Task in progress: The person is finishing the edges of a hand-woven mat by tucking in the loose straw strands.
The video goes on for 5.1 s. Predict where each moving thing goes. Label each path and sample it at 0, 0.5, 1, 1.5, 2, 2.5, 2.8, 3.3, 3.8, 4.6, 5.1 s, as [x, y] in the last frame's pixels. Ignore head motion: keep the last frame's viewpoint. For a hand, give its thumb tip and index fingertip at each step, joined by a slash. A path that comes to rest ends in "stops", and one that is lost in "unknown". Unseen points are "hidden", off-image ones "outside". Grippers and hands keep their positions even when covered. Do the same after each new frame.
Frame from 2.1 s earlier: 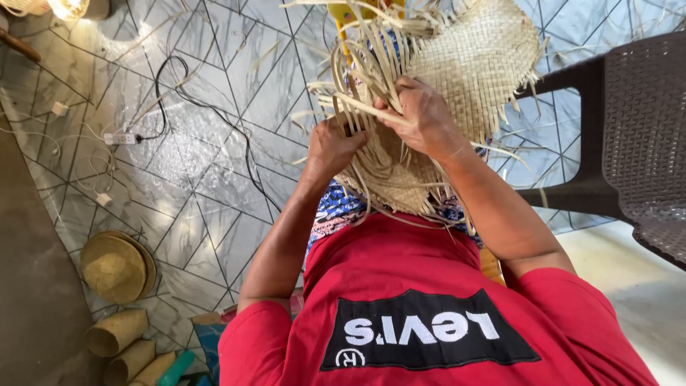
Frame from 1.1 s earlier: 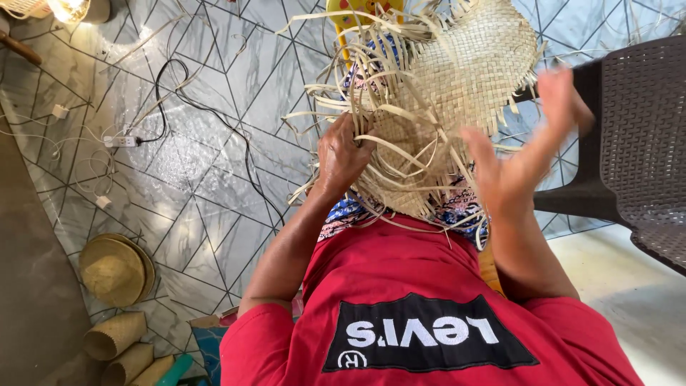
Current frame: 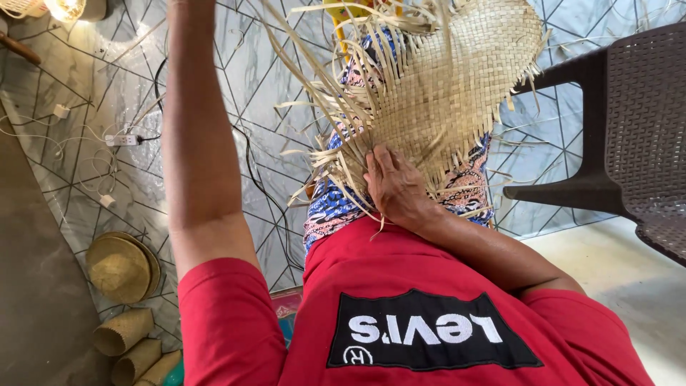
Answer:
right hand: [363, 174]/[367, 153] [360, 178]/[363, 146] [424, 191]/[421, 171] [523, 142]/[531, 146] [383, 121]/[375, 115] [376, 120]/[382, 120] [378, 125]/[381, 120] [382, 117]/[381, 111] [372, 144]/[378, 144] [373, 166]/[371, 156] [367, 122]/[369, 119]

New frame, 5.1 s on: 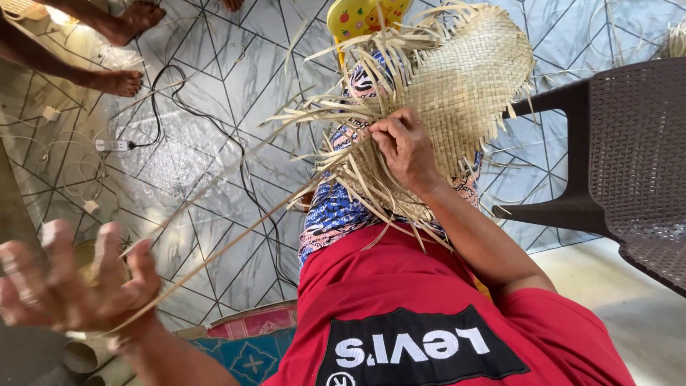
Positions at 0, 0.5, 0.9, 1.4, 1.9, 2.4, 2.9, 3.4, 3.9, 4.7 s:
left hand: [138, 237]/[102, 226] [248, 254]/[238, 255] [358, 148]/[338, 140] [355, 144]/[352, 143] [351, 142]/[352, 143] [348, 140]/[350, 140] [348, 144]/[350, 141] [355, 153]/[355, 142] [353, 165]/[351, 155] [354, 150]/[343, 133]
right hand: [375, 131]/[376, 129] [373, 128]/[374, 126] [373, 130]/[377, 126] [403, 130]/[401, 131] [388, 143]/[391, 149] [374, 145]/[382, 155] [368, 173]/[377, 183] [363, 164]/[370, 164] [367, 183]/[380, 190] [377, 216]/[371, 199]

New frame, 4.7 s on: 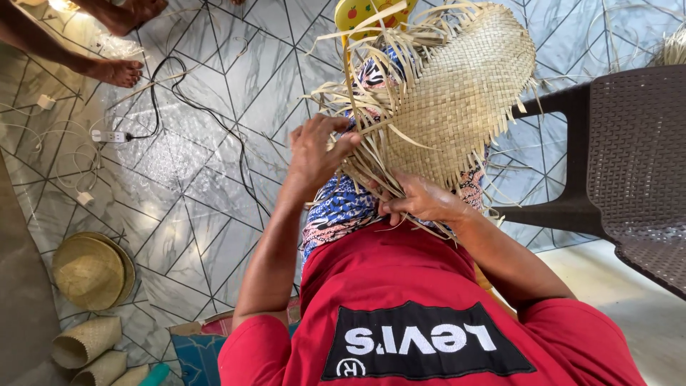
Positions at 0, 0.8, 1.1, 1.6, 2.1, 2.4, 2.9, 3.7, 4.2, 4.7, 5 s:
left hand: [361, 144]/[349, 127] [365, 144]/[362, 146] [366, 146]/[363, 147] [365, 142]/[360, 146] [364, 136]/[360, 137] [363, 140]/[362, 139] [364, 141]/[355, 142] [362, 135]/[360, 135] [370, 139]/[368, 139] [371, 147]/[360, 149] [367, 144]/[365, 141]
right hand: [382, 211]/[376, 194] [537, 187]/[527, 175] [421, 106]/[415, 100] [387, 67]/[396, 77] [390, 151]/[391, 146] [378, 132]/[377, 130] [353, 122]/[359, 122] [375, 163]/[369, 161] [382, 154]/[393, 158] [372, 120]/[369, 133] [374, 123]/[381, 123]

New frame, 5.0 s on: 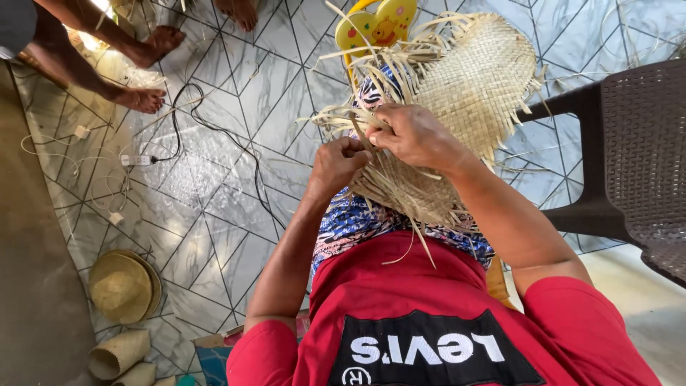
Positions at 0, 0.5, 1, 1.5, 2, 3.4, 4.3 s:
left hand: [368, 155]/[366, 152] [366, 150]/[364, 148] [372, 145]/[369, 147] [374, 151]/[368, 152] [381, 151]/[374, 154] [374, 149]/[364, 153] [376, 145]/[370, 152]
right hand: [371, 136]/[378, 135] [373, 159]/[380, 157] [392, 161]/[395, 169] [374, 203]/[378, 209] [391, 168]/[399, 184] [365, 138]/[370, 131] [395, 151]/[393, 150]

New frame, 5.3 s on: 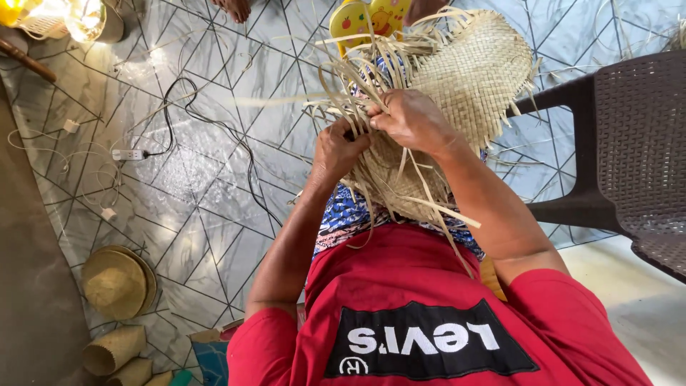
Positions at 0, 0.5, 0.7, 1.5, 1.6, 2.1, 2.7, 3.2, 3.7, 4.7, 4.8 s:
left hand: [375, 137]/[359, 141] [379, 133]/[363, 142] [379, 129]/[363, 142] [382, 136]/[367, 139] [378, 141]/[365, 141] [376, 133]/[365, 124] [379, 134]/[363, 135] [384, 133]/[368, 135] [384, 126]/[374, 115] [297, 11]/[314, 14] [284, 12]/[297, 22]
right hand: [375, 118]/[379, 118] [381, 144]/[390, 143] [376, 146]/[383, 142] [371, 111]/[378, 130] [371, 100]/[373, 119] [383, 116]/[387, 113] [381, 123]/[393, 118] [385, 148]/[393, 145] [412, 203]/[423, 190] [366, 185]/[377, 151] [372, 182]/[378, 151]

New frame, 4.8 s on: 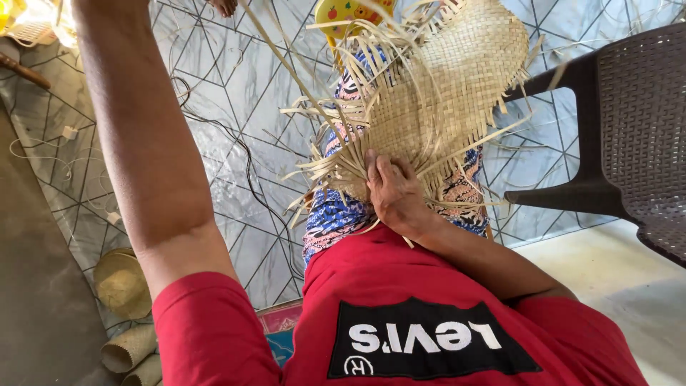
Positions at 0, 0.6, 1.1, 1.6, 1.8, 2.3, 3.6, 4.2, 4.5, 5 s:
hand-woven straw mat: [431, 102] [429, 106] [427, 114] [421, 115] stops
left hand: [254, 17]/[270, 26] [354, 147]/[344, 149] [356, 139]/[347, 145] [359, 147]/[344, 155] [331, 131]/[326, 139] [325, 126]/[318, 124] [369, 128]/[356, 133] [298, 147]/[287, 153] [300, 226]/[323, 219] [339, 141]/[327, 138]
right hand: [360, 184]/[364, 153] [377, 185]/[374, 150] [487, 216]/[477, 205] [555, 106]/[552, 113] [415, 111]/[414, 113] [358, 118]/[366, 124] [301, 241]/[284, 241] [372, 132]/[358, 130] [369, 138]/[351, 133] [366, 141]/[353, 138]

